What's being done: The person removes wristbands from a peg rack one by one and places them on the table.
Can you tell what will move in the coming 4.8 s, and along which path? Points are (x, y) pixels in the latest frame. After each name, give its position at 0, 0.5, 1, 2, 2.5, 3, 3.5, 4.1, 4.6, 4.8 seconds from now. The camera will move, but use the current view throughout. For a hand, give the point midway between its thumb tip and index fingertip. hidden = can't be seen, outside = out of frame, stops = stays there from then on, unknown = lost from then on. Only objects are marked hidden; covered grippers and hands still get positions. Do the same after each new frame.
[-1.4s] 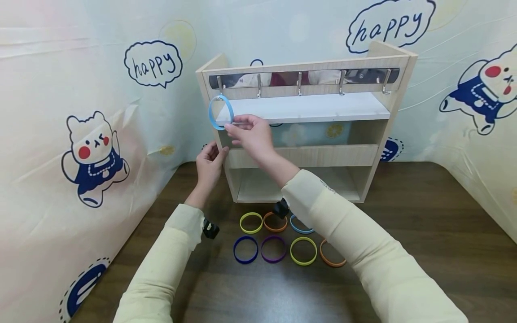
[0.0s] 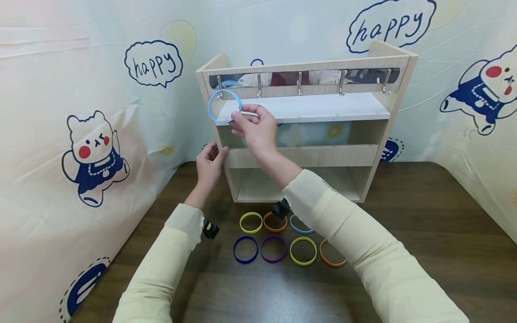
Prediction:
light blue wristband: (225, 107) (227, 107) (243, 123) (284, 162) (297, 180) (310, 197) (329, 214) (348, 231) (362, 244) (368, 249)
right hand: (228, 110) (232, 110) (249, 121) (289, 153) (303, 172) (316, 189) (335, 209) (354, 228) (368, 243) (374, 247)

